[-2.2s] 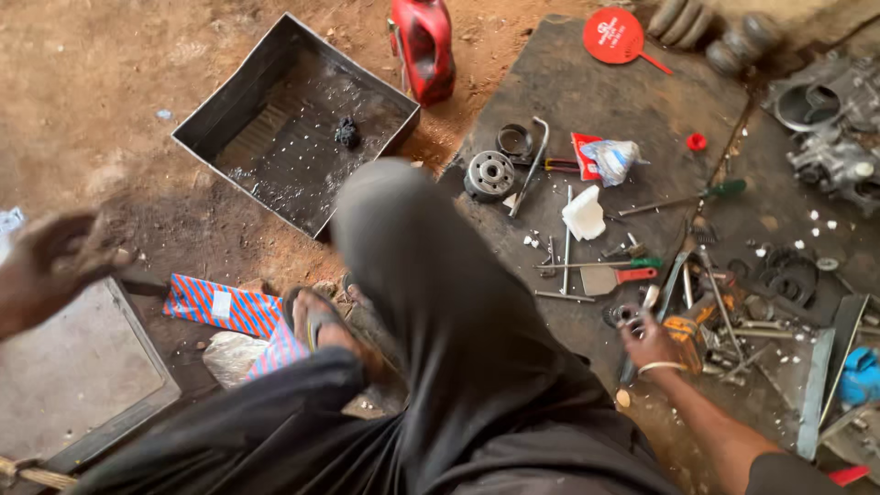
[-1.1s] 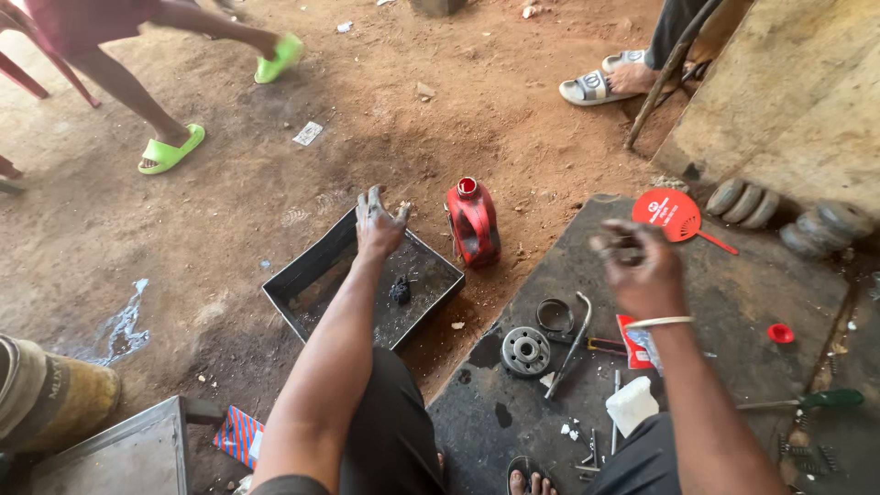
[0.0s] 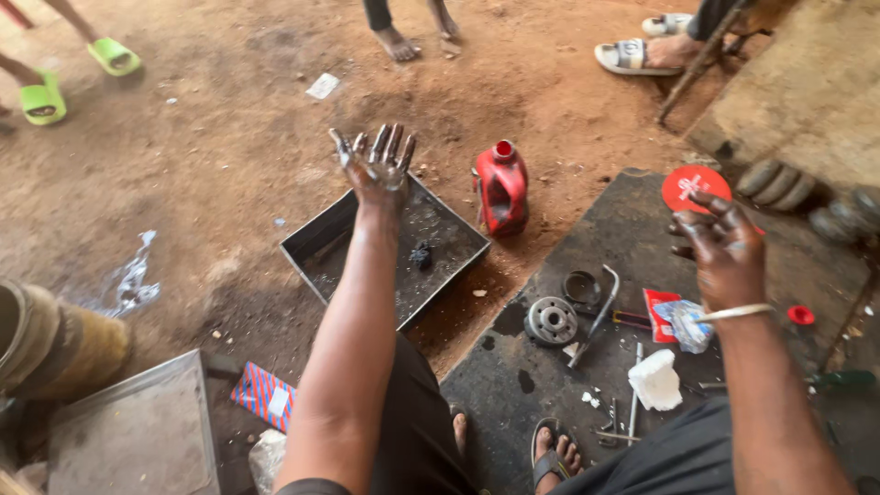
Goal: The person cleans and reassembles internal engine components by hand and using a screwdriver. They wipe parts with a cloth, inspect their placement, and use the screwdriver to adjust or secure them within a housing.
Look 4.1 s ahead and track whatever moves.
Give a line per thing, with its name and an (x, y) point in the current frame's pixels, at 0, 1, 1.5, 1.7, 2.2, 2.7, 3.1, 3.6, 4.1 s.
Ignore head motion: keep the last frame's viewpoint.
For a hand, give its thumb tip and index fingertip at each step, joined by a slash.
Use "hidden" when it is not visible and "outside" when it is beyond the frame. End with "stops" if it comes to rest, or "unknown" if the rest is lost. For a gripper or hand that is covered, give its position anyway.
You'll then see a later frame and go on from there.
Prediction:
dark cloth rag: hidden hidden hidden hidden hidden hidden (551, 322) (526, 321) (614, 341)
clear crumpled plastic bag: hidden (632, 141) (823, 310) outside (830, 349) (573, 321) (555, 299) (521, 298) (496, 296)
plastic bag with green contents: hidden (517, 81) (641, 340) (689, 367) stops
left hand: (329, 135)/(359, 132) (544, 132)/(566, 132) (641, 273)/(634, 285) (655, 244)/(676, 264) (510, 253)/(511, 245) (532, 309)/(546, 314) (509, 288)/(529, 297) (469, 286)/(493, 294) (441, 287)/(460, 292)
right hand: (684, 216)/(693, 197) (589, 139)/(617, 112) (834, 299)/(829, 290) (705, 281)/(749, 259) (704, 280)/(645, 301) (595, 307)/(598, 298) (547, 337)/(559, 312) (575, 338)/(575, 334) (726, 347)/(720, 334)

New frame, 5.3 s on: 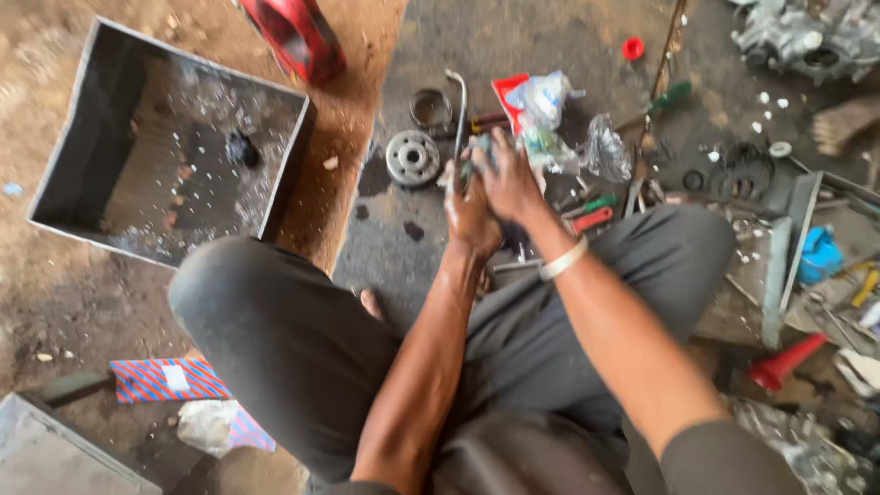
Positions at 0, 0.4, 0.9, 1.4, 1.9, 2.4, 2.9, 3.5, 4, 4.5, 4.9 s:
dark cloth rag: (474, 158) (471, 190) (528, 112) (446, 200) (464, 247) (472, 199) (484, 177) (435, 222) (458, 160) (442, 183) (470, 196)
left hand: (461, 171)/(484, 148) (439, 166)/(462, 160) (479, 169)/(514, 159) (486, 203)/(488, 181) (522, 219)/(526, 208) (511, 209)/(514, 195) (486, 182)/(485, 162) (423, 154)/(438, 139) (455, 151)/(442, 128) (427, 156)/(416, 148) (462, 181)/(461, 173)
right hand: (472, 155)/(474, 137) (482, 205)/(461, 196) (517, 98)/(534, 80) (457, 198)/(442, 193) (473, 225)/(453, 223) (453, 181)/(459, 178) (482, 166)/(477, 145) (461, 217)/(444, 185) (473, 203)/(460, 179) (449, 220)/(442, 203) (451, 199)/(449, 188)

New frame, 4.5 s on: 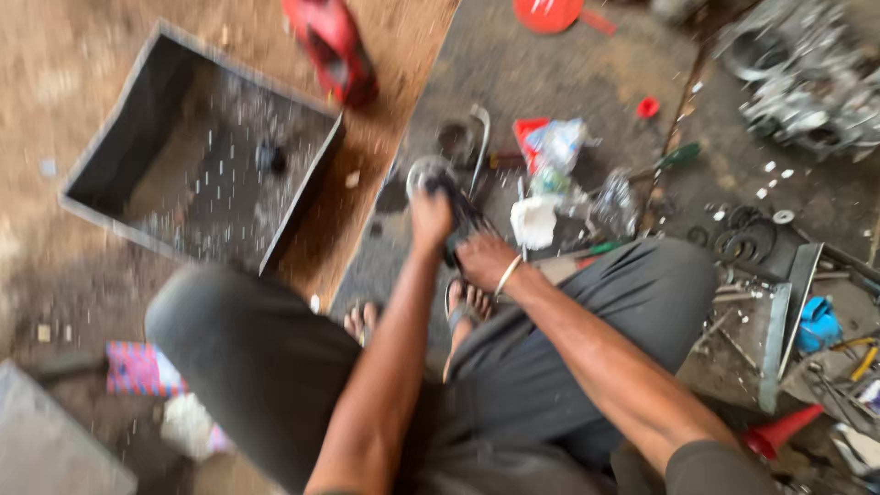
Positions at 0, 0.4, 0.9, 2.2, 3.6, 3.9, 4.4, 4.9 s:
round metal flywheel rotor: (426, 175) (426, 175) (426, 175) (426, 175) (426, 175) (426, 175) (430, 193) (428, 185)
dark cloth rag: (457, 213) (481, 228) (474, 217) (483, 233) (462, 167) (447, 199) (469, 199) (465, 188)
left hand: (446, 186)/(437, 177) (476, 214)/(476, 206) (475, 186)/(478, 185) (456, 195)/(469, 200) (462, 234)/(413, 200) (454, 231)/(425, 199) (464, 246)/(415, 199) (460, 243)/(416, 193)
right hand: (459, 249)/(455, 231) (464, 229)/(463, 218) (558, 182)/(487, 169) (530, 170)/(483, 155) (460, 168)/(459, 165) (452, 217)/(441, 191) (454, 196)/(464, 188) (470, 196)/(461, 186)

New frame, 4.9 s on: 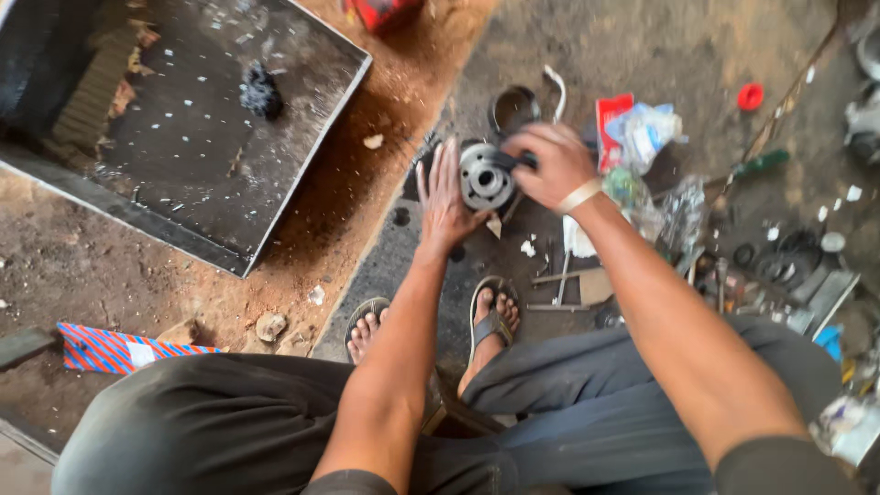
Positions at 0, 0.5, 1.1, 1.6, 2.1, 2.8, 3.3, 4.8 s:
round metal flywheel rotor: (485, 179) (486, 184) (475, 196) (490, 180) (485, 195) (480, 183) (483, 185) (487, 159)
dark cloth rag: (514, 158) (512, 223) (465, 155) (517, 160) (485, 153) (484, 177) (540, 165) (497, 185)
left hand: (487, 218)/(446, 149) (491, 213)/(459, 141) (491, 221)/(443, 153) (484, 219)/(447, 157) (492, 225)/(450, 161) (491, 220)/(456, 157) (488, 224)/(455, 156) (485, 163)/(490, 159)
right hand: (518, 171)/(510, 155) (514, 162)/(526, 158) (486, 178)/(480, 162) (495, 160)/(512, 150) (500, 166)/(507, 148) (501, 201)/(496, 194) (542, 180)/(529, 182) (571, 209)/(514, 208)

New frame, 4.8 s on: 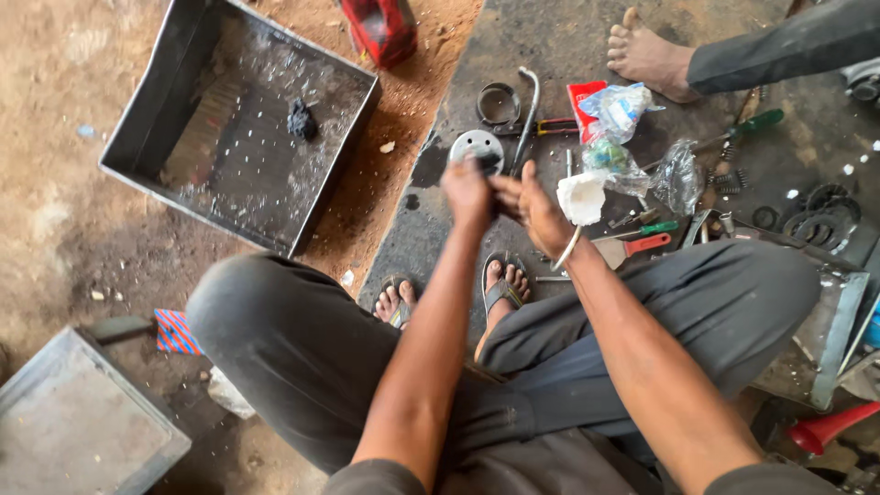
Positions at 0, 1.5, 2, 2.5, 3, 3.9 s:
round metal flywheel rotor: (476, 151) (509, 171) (479, 151) (475, 142) (483, 143) (478, 159)
dark cloth rag: (488, 172) (514, 99) (549, 199) (518, 76) (536, 70) (619, 126)
left hand: (473, 153)/(480, 152) (543, 217)/(453, 86) (490, 171)/(431, 109) (455, 139)/(453, 135) (466, 142)/(442, 140) (435, 142)/(477, 127)
right hand: (537, 169)/(494, 179) (492, 104)/(496, 104) (555, 213)/(525, 168) (523, 85)/(533, 72) (547, 60)/(551, 52) (632, 97)/(627, 79)

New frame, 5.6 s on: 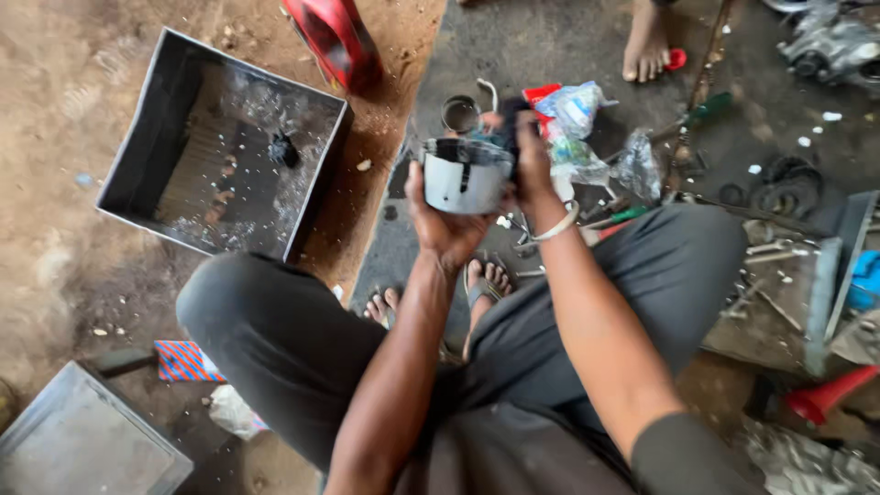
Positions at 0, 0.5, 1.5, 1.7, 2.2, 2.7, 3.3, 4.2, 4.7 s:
round metal flywheel rotor: (465, 177) (462, 175) (431, 171) (436, 163) (449, 168) (449, 165) (454, 179) (488, 217) (480, 226)
dark cloth rag: (512, 127) (520, 115) (457, 198) (458, 114) (467, 123) (470, 236) (445, 118) (507, 181) (480, 178)
left hand: (408, 174)/(461, 154) (400, 171)/(458, 146) (392, 159)/(431, 149) (404, 157)/(445, 153) (414, 158)/(456, 157) (403, 165)/(443, 152) (415, 174)/(455, 168) (452, 173)/(489, 186) (449, 177)/(485, 183)
right hand: (532, 124)/(501, 132) (542, 114)/(519, 107) (451, 226)/(462, 169) (463, 119)/(466, 100) (462, 149)/(469, 115) (489, 244)/(494, 218) (464, 117)/(448, 110) (517, 176)/(500, 163) (490, 173)/(493, 157)

